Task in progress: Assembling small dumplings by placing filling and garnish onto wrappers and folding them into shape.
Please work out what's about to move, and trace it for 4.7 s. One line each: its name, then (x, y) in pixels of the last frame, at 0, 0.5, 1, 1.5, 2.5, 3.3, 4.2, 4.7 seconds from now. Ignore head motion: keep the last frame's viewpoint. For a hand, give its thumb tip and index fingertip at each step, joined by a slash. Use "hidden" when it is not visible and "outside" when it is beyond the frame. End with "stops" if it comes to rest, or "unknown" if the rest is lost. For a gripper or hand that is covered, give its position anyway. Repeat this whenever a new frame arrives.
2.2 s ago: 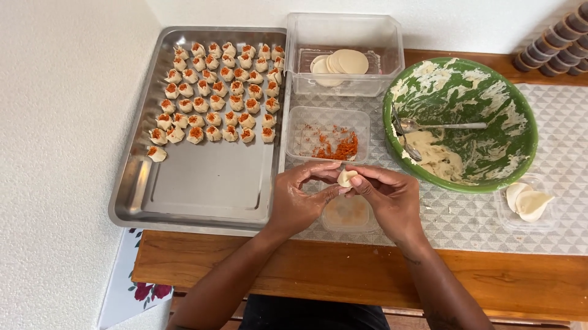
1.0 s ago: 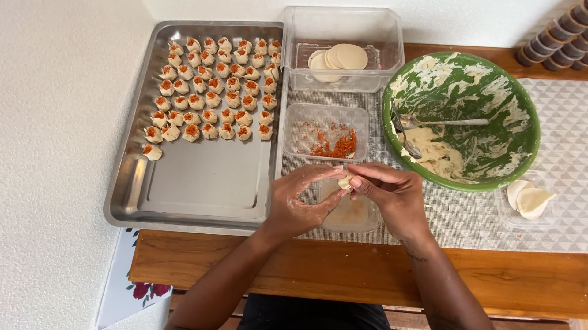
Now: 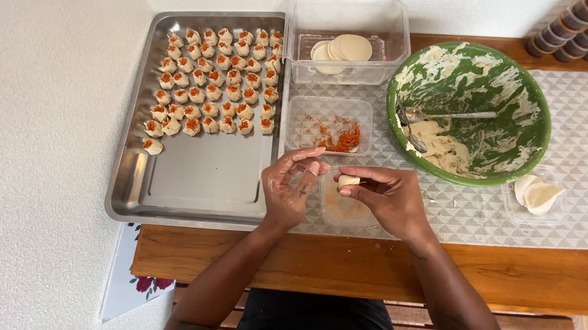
small pleated dumpling: (348, 182) (348, 184) (351, 181) (351, 177) (352, 177) (338, 213) (327, 202) (325, 201)
left hand: (315, 165)/(320, 151) (313, 163)/(318, 150) (316, 165)/(320, 151) (321, 166)/(327, 153) (322, 165)/(328, 152) (354, 228)/(365, 202) (342, 203)/(334, 203) (339, 202)/(333, 201)
right hand: (341, 192)/(344, 169) (341, 192)/(341, 170) (340, 194)/(343, 170) (340, 187)/(343, 162) (343, 187)/(345, 166) (343, 217)/(328, 207) (341, 203)/(331, 210) (328, 210)/(325, 213)

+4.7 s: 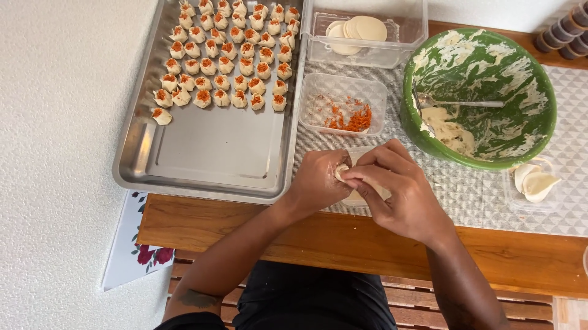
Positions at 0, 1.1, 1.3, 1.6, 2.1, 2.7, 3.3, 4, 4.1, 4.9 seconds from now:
small pleated dumpling: (342, 172) (326, 115) (341, 86) (337, 71) (326, 62) (329, 55) (341, 62) (345, 62) (345, 61) (363, 95)
pinch of grated carrot: hidden hidden hidden hidden hidden (343, 105) (376, 52) (354, 56) (354, 56) (369, 93)
left hand: (353, 177)/(347, 175) (349, 122)/(333, 106) (351, 103)/(346, 81) (344, 85)/(341, 73) (333, 75)/(324, 76) (328, 74)/(336, 47) (358, 82)/(342, 62) (360, 79)/(343, 66) (360, 79)/(347, 62) (379, 111)/(369, 87)
right hand: (349, 179)/(346, 181) (383, 118)/(381, 106) (365, 118)/(361, 116) (353, 116)/(350, 108) (345, 122)/(343, 120) (350, 104)/(350, 108) (383, 46)/(383, 45) (361, 58)/(364, 56) (361, 59)/(365, 55) (388, 99)/(378, 88)

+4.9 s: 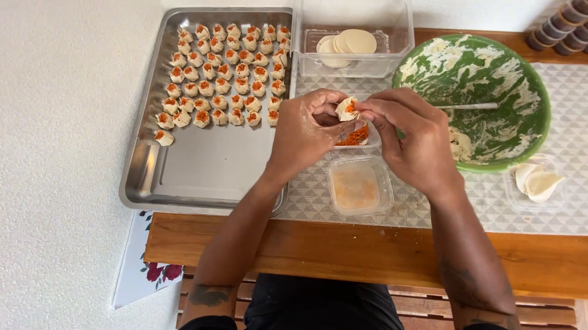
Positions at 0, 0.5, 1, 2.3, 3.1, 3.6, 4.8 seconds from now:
small pleated dumpling: (347, 109) (352, 147) (351, 151) (349, 150) (348, 146) (345, 146) (356, 174)
pinch of grated carrot: (351, 107) (355, 146) (354, 149) hidden hidden hidden hidden
left hand: (362, 124)/(352, 101) (365, 161)/(356, 137) (366, 164)/(358, 140) (362, 162)/(357, 143) (355, 160)/(349, 136) (358, 156)/(349, 136) (364, 195)/(365, 169)
right hand: (370, 112)/(359, 103) (367, 135)/(361, 138) (364, 142)/(357, 140) (363, 147)/(358, 151) (372, 137)/(368, 134) (360, 146)/(355, 141) (425, 152)/(359, 170)

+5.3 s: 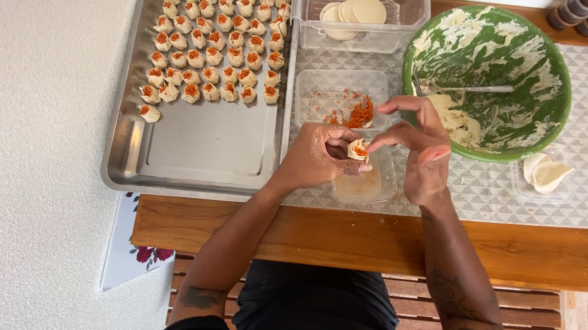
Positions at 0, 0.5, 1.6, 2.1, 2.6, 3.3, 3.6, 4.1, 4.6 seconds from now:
small pleated dumpling: (358, 150) (357, 147) (356, 138) (356, 137) (343, 124) (344, 124) (352, 134) (351, 134) (338, 120)
left hand: (362, 170)/(361, 145) (361, 167)/(360, 142) (365, 152)/(361, 127) (364, 148)/(361, 128) (356, 137)/(346, 115) (358, 139)/(347, 113) (362, 146)/(356, 123) (364, 147)/(357, 124) (353, 133)/(341, 112)
right hand: (447, 150)/(369, 145) (430, 174)/(363, 137) (391, 146)/(370, 126) (380, 124)/(366, 131) (413, 116)/(387, 104) (374, 123)/(375, 126) (366, 127)/(368, 128) (364, 126)/(359, 128) (389, 127)/(368, 113)

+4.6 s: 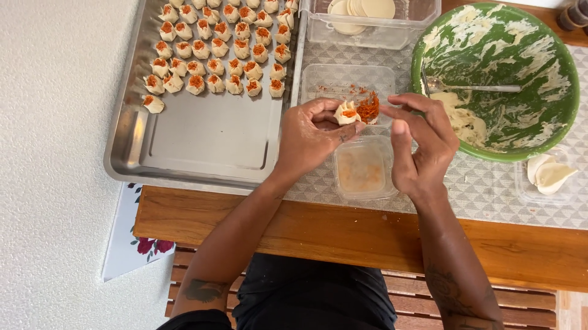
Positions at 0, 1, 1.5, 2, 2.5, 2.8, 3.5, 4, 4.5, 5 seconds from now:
small pleated dumpling: (347, 114) (324, 99) (330, 103) (333, 106) (333, 106) (332, 105) (334, 106) (338, 104) (351, 110) (340, 98)
left hand: (363, 128)/(351, 106) (341, 109)/(327, 95) (345, 112)/(330, 95) (345, 116)/(331, 98) (349, 117)/(335, 97) (349, 116)/(335, 97) (347, 116)/(336, 97) (340, 119)/(337, 91) (338, 113)/(347, 94) (327, 107)/(332, 84)
right hand: (401, 122)/(379, 108) (348, 110)/(347, 109) (346, 100)/(341, 95) (344, 103)/(338, 97) (344, 98)/(340, 96) (347, 97)/(340, 99) (348, 96)/(341, 99) (327, 116)/(334, 90) (359, 111)/(349, 98) (375, 138)/(373, 133)

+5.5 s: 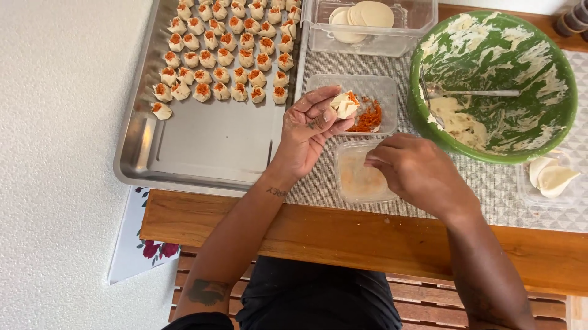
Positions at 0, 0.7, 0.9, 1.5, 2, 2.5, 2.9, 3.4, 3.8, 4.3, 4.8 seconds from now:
small pleated dumpling: (345, 105) (357, 117) (360, 117) (362, 131) (354, 157) (347, 150) (333, 140) (335, 140) (334, 139) (335, 137) (339, 140)
left hand: (330, 111)/(333, 88) (348, 131)/(347, 98) (345, 124)/(349, 94) (359, 143)/(358, 101) (383, 180)/(367, 172) (376, 159)/(366, 160) (358, 144)/(349, 150) (360, 145)/(332, 153) (365, 144)/(333, 154) (367, 144)/(345, 156) (374, 151)/(351, 161)
right hand: (372, 165)/(372, 162) (357, 128)/(358, 103) (356, 127)/(356, 104) (361, 138)/(356, 124) (360, 162)/(344, 143) (352, 160)/(344, 137) (355, 143)/(345, 141) (356, 140)/(348, 143) (359, 132)/(343, 135) (352, 139)/(346, 135) (367, 131)/(344, 131)

